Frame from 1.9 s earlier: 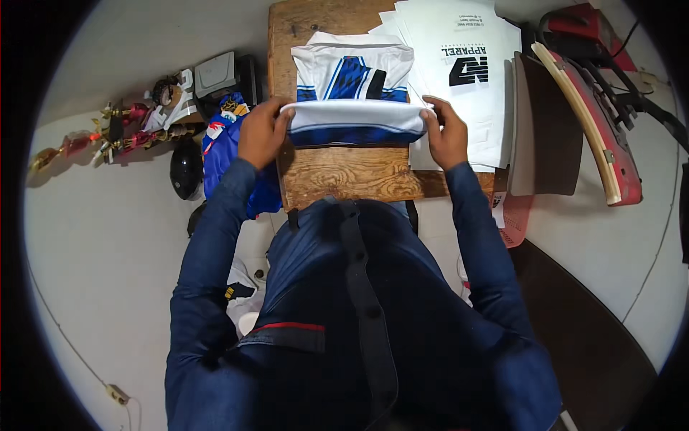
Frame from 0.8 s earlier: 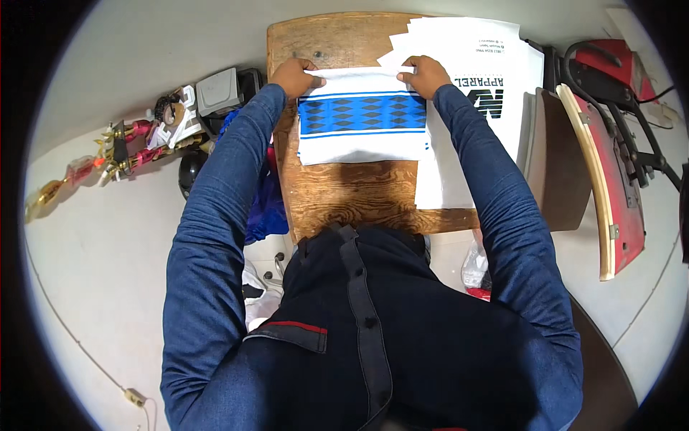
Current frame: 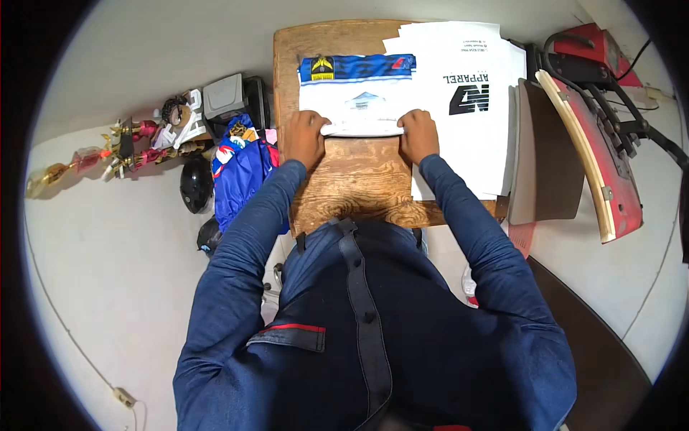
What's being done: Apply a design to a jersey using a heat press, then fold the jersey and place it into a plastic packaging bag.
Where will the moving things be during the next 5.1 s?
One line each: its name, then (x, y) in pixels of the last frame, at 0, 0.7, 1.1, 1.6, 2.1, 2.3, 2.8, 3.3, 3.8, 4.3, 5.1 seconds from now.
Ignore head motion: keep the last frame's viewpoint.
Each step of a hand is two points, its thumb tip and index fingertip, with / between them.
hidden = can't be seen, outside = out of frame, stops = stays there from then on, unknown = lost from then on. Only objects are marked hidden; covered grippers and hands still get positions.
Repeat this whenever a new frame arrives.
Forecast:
white and blue jersey: (358, 96) (357, 107) (359, 108) (358, 109) (357, 111) (357, 111) (358, 113) (355, 102) (354, 101) (356, 105) (355, 125)
left hand: (316, 135)/(327, 123) (310, 120)/(303, 120) (314, 120)/(312, 120) (309, 123)/(310, 115) (321, 130)/(312, 116) (314, 109)/(312, 115) (315, 71)/(306, 80) (302, 62)/(295, 63) (304, 104)/(306, 109) (312, 121)/(296, 113) (310, 143)/(308, 145)
right hand: (406, 131)/(401, 123) (401, 118)/(412, 116) (406, 118)/(406, 118) (396, 124)/(404, 125) (393, 125)/(409, 120) (402, 103)/(414, 101) (405, 70)/(404, 77) (397, 70)/(415, 66) (398, 101)/(400, 110) (401, 125)/(415, 111) (397, 137)/(411, 138)

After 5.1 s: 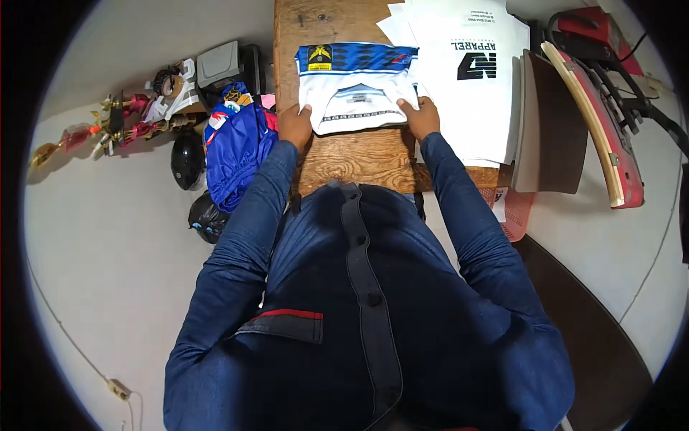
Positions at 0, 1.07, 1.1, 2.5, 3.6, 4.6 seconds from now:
white and blue jersey: (357, 87) (358, 88) (357, 89) (357, 87) (361, 96) (356, 119)
left hand: (310, 105)/(307, 108) (317, 108)/(320, 90) (315, 107)/(318, 89) (328, 72)/(313, 48) (308, 98)/(299, 88) (310, 121)/(294, 100)
right hand: (400, 100)/(414, 103) (391, 101)/(389, 92) (387, 103)/(386, 92) (381, 74)/(392, 50) (411, 98)/(418, 93) (446, 121)/(457, 107)

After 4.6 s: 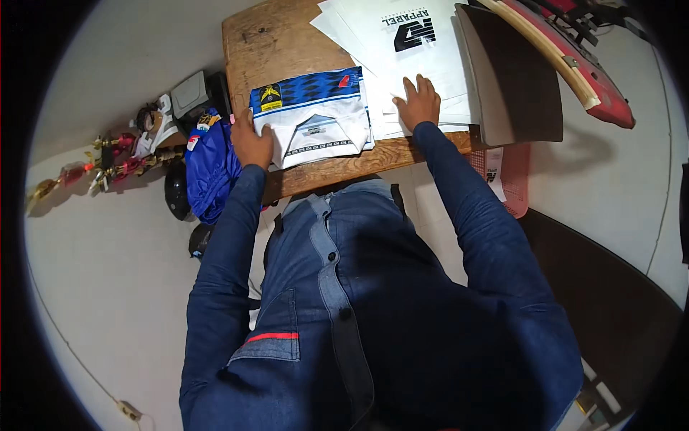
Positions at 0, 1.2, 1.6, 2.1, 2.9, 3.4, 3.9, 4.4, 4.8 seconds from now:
white and blue jersey: (312, 116) (317, 137) (315, 127) (317, 128) (332, 125) (346, 138) (334, 126) (332, 129) (317, 115)
white plastic bag with logo: (413, 43) (310, 66) (290, 59) (295, 59) (295, 59) (295, 55) (311, 52) (311, 56) (294, 46)
left hand: (266, 125)/(247, 109) (261, 82)/(266, 84) (246, 78)/(241, 84) (286, 137)/(283, 134) (335, 161)/(334, 137) (279, 101)/(279, 85) (298, 94)/(294, 90) (297, 84)/(289, 82) (230, 68)/(237, 64)
right hand: (399, 97)/(407, 80) (360, 98)/(360, 80) (361, 99)/(374, 87) (356, 121)/(371, 119) (332, 128)/(342, 139) (347, 147)/(360, 150) (333, 151)/(342, 146) (327, 149)/(340, 149) (309, 152)/(323, 148)

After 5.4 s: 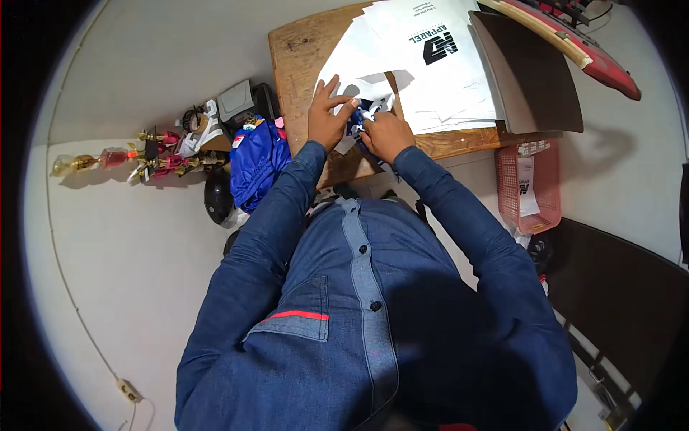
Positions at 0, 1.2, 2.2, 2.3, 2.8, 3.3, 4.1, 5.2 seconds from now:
white and blue jersey: (368, 114) (377, 107) (352, 106) (350, 106) (363, 101) (359, 97) (371, 127) (374, 145)
white plastic bag with logo: (357, 60) (338, 82) (324, 67) (324, 70) (334, 61) (337, 53) (335, 57) (345, 61)
left hand: (356, 104)/(352, 98) (292, 83)/(299, 86) (310, 78)/(298, 60) (323, 84)/(317, 64) (358, 82)/(351, 61) (331, 91)/(346, 66) (350, 103)/(352, 82) (361, 106)/(371, 87)
right hand: (364, 136)/(370, 131) (368, 112)/(377, 112) (353, 108)/(361, 106) (353, 107)/(361, 105) (367, 105)/(373, 103) (367, 96)/(369, 92) (386, 103)/(379, 91) (366, 122)/(366, 116)

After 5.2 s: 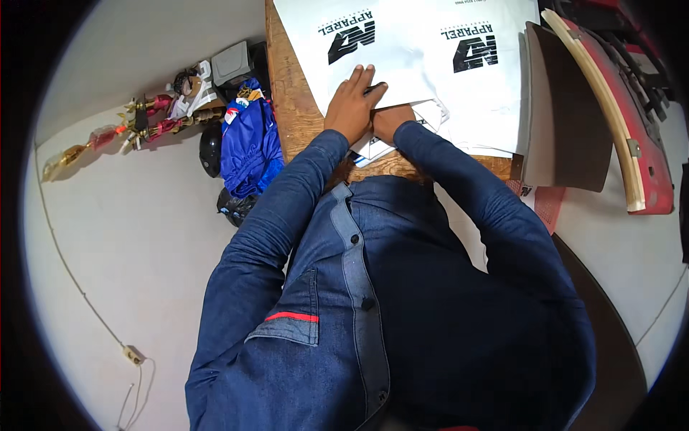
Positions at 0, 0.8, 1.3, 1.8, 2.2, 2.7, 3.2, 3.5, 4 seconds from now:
white and blue jersey: (375, 147) (423, 103) hidden hidden hidden hidden hidden hidden hidden
white plastic bag with logo: (354, 48) (346, 43) (345, 32) (354, 26) (345, 31) (337, 29) (337, 31) (337, 34) (330, 34)
left hand: (366, 105)/(381, 86) (368, 98)/(386, 76) (373, 91)/(384, 56) (354, 90)/(372, 58) (352, 99)/(370, 71) (350, 98)/(366, 66) (352, 100)/(367, 68) (352, 104)/(368, 67) (370, 93)/(387, 70)
right hand: (369, 120)/(371, 109) (357, 109)/(363, 95) (362, 94)/(369, 81) (363, 84)/(371, 73) (356, 91)/(365, 80) (358, 90)/(367, 77) unknown

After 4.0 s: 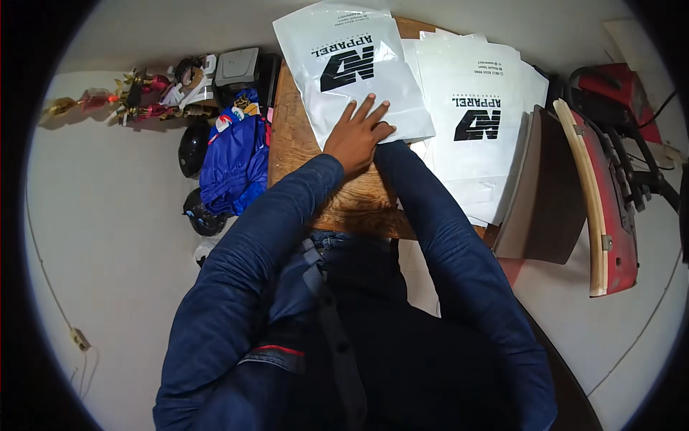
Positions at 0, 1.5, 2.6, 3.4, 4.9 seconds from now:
white plastic bag with logo: (351, 73) (368, 89) (357, 117) (361, 129) (366, 140)
left hand: (372, 143)/(395, 125) (373, 160)/(404, 146) (347, 176)/(378, 161) (332, 146)/(344, 129) (317, 62)/(310, 57)

